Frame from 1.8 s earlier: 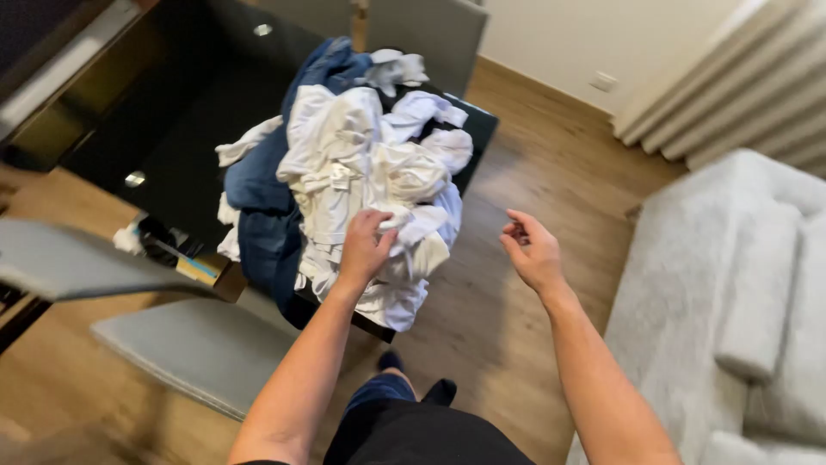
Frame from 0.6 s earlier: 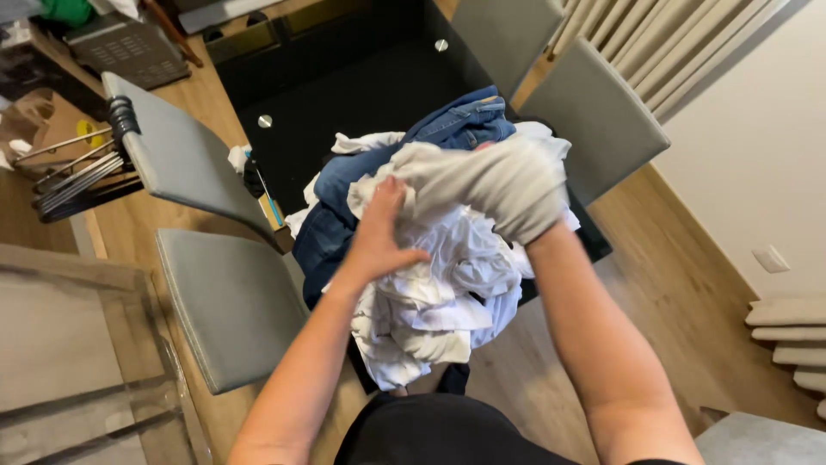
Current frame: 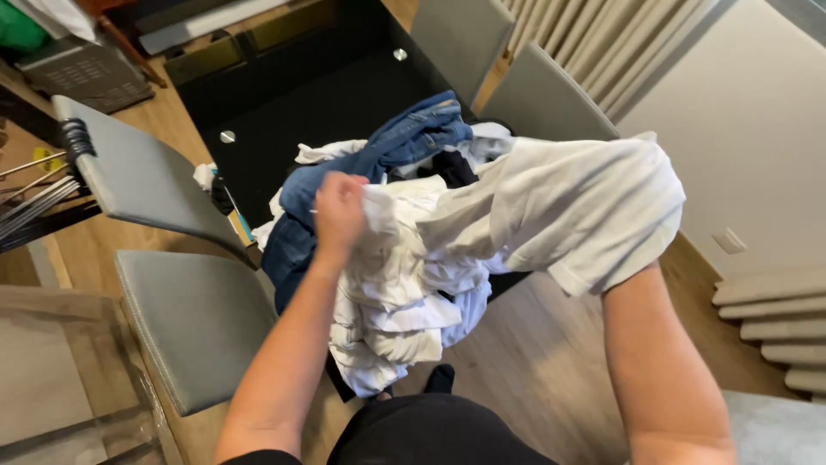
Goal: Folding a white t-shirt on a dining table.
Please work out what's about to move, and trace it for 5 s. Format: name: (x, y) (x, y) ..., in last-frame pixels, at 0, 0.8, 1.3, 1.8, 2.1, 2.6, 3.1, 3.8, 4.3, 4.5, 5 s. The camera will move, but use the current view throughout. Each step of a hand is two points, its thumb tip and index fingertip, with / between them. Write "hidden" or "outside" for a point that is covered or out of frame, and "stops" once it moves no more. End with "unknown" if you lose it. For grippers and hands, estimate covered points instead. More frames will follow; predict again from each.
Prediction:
white t-shirt: (542, 207) (433, 251) (482, 248) (492, 258) (520, 258) (444, 235) (357, 295) (61, 407) outside outside outside
left hand: (362, 186)/(361, 186) (389, 181)/(385, 171) (434, 269)/(443, 247) (425, 213)/(424, 214) (459, 281)/(457, 247) (340, 181)/(337, 182) (220, 292)/(223, 289) outside outside outside outside
right hand: (485, 208)/(481, 199) (528, 258)/(521, 243) (531, 191)/(496, 186) (570, 222)/(587, 232) (598, 221)/(618, 218) (588, 239)/(578, 231) (480, 273)/(471, 268) (92, 268)/(98, 269) outside outside (8, 280)/(21, 277)

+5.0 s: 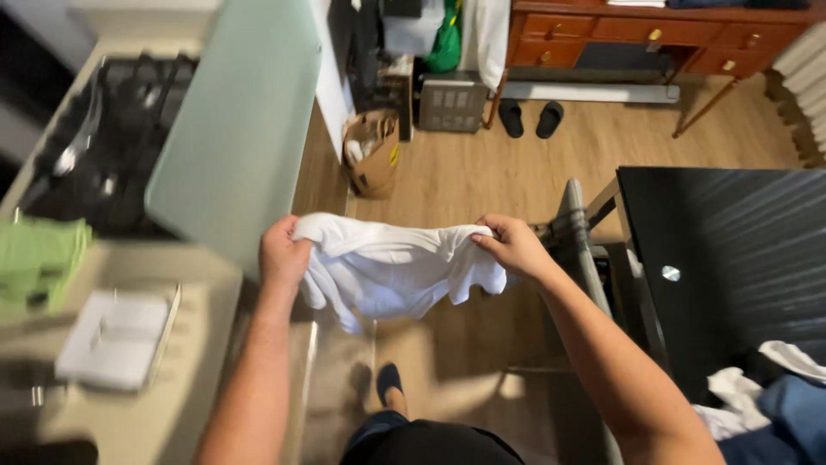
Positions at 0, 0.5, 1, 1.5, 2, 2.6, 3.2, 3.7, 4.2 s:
white t-shirt: (394, 265) (449, 213) (483, 165) (493, 112) (546, 63) outside outside outside outside
left hand: (313, 230)/(310, 232) (395, 154)/(393, 152) (442, 99)/(442, 97) (469, 47)/(472, 49) (519, 11)/(515, 18) outside outside outside outside
right hand: (473, 238)/(475, 238) (526, 222)/(522, 222) (551, 193)/(545, 195) (555, 149)/(554, 150) (610, 96)/(602, 103) (713, 25)/(711, 33) (634, 31)/(639, 38) outside (630, 25)/(631, 24)

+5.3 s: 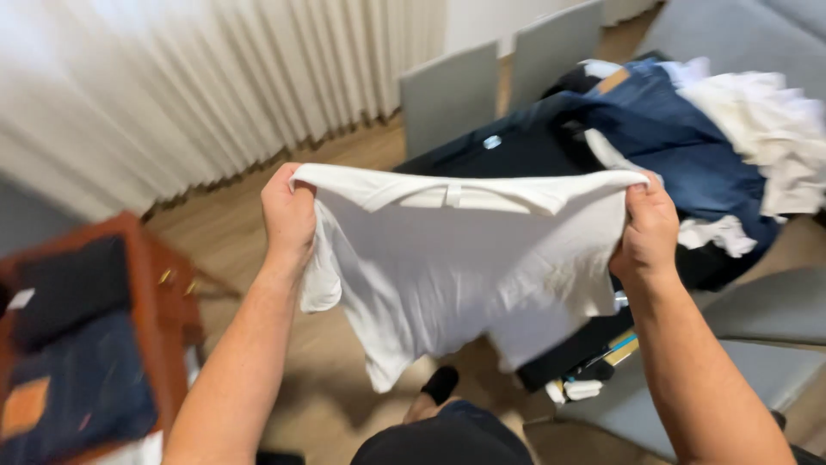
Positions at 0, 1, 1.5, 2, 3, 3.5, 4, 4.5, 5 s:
white t-shirt: (458, 265) (570, 220) (560, 219) (558, 210) (563, 227) (548, 240) (547, 230) (546, 218) (526, 179)
left hand: (310, 175)/(318, 175) (519, 216)/(532, 193) (515, 215)/(527, 190) (549, 190)/(566, 168) (458, 243)/(470, 227) (443, 251)/(445, 241) (453, 218)/(458, 199) (469, 209)/(468, 198) (450, 166)/(451, 150)
right hand: (634, 179)/(620, 173) (575, 293)/(611, 297) (603, 283)/(627, 284) (540, 276)/(574, 277) (554, 354)/(567, 354) (549, 390)/(560, 392) (544, 313)/(553, 312) (522, 181)/(532, 191) (502, 149)/(503, 141)

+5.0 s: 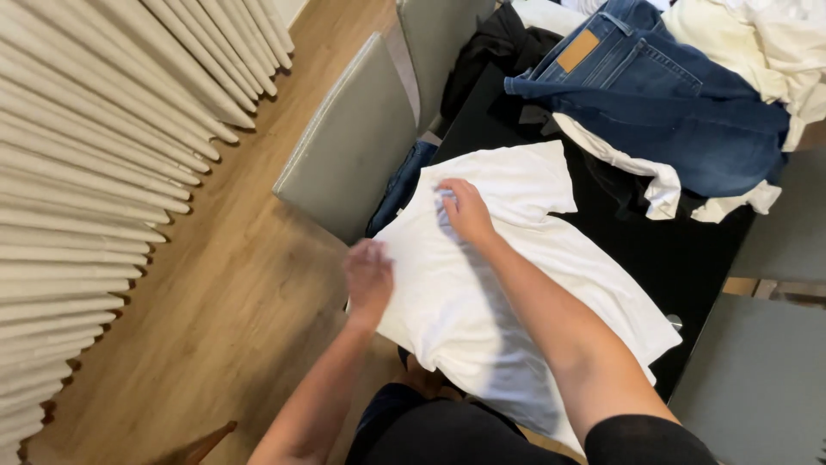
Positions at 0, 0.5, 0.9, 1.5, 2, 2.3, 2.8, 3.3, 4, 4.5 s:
white t-shirt: (503, 278) (494, 296) (516, 312) (537, 318) (565, 316) (571, 315) (549, 322) stops
left hand: (391, 262)/(384, 244) (445, 292)/(435, 255) (509, 319)/(521, 280) (536, 308)/(539, 275) (588, 231)/(585, 225) (590, 220)/(600, 208) (596, 287)/(613, 250) (550, 351)/(554, 311) (542, 359)/(547, 320) (507, 307)/(519, 283)
right hand: (444, 200)/(440, 187) (524, 307)/(544, 283) (574, 374)/(613, 365) (651, 379)/(666, 367) (737, 303)/(746, 308) (754, 300)/(771, 299) (712, 326)/(749, 324) (653, 429)/(688, 426) outside (525, 310)/(536, 281)

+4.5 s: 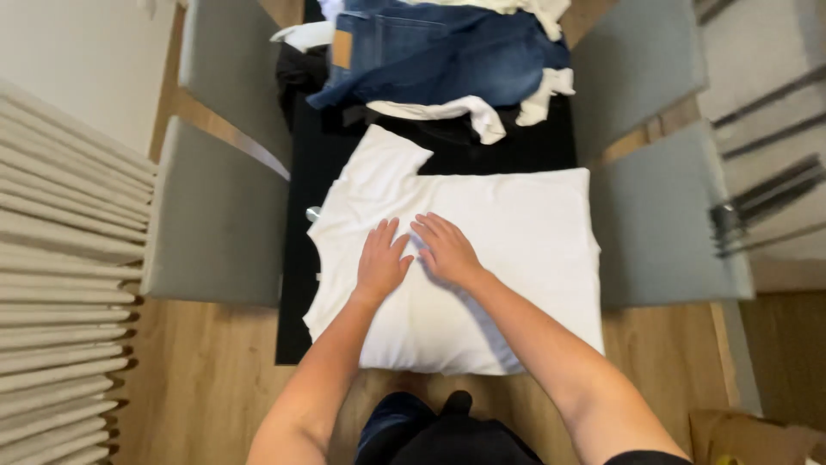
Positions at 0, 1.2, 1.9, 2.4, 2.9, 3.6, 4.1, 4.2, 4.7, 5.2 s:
white t-shirt: (452, 265) (430, 251) (428, 249) (448, 252) (457, 257) (459, 264) (444, 290) (445, 293) (445, 292) (439, 287)
left hand: (410, 260)/(408, 235) (334, 152)/(325, 150) (360, 172)/(340, 143) (406, 167)/(417, 151) (419, 167)/(418, 154) (399, 182)/(399, 179) (398, 251)/(399, 249) (396, 259)/(398, 257) (414, 276)/(411, 272) (469, 269)/(455, 233)
right hand: (420, 253)/(413, 224) (388, 148)/(396, 142) (477, 189)/(485, 158) (561, 177)/(555, 156) (571, 174)/(576, 164) (583, 194)/(581, 183) (595, 259)/(592, 256) (598, 268)/(594, 265) (582, 283)/(582, 278) (544, 263)/(557, 232)

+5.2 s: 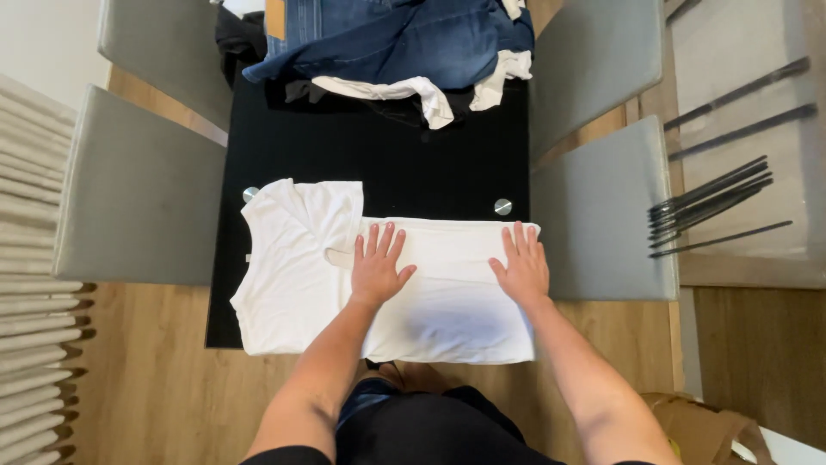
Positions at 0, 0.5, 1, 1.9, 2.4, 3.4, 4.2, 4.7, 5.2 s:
white t-shirt: (394, 282) (394, 282) (392, 282) (399, 285) (394, 284) (389, 294) (403, 295) stops
left hand: (413, 267)/(400, 231) (321, 273)/(313, 258) (304, 271)/(297, 258) (272, 283)/(264, 286) (253, 220)/(242, 221) (357, 287)/(359, 269) (362, 271)/(362, 266) (358, 277)/(358, 276) (434, 260)/(432, 248)
right hand: (490, 261)/(505, 229) (375, 220)/(386, 202) (305, 239)/(314, 230) (326, 265)/(321, 234) (323, 273)/(321, 233) (477, 295)/(478, 275) (542, 287)/(542, 283) (553, 291)/(553, 286) (544, 243)/(546, 232)

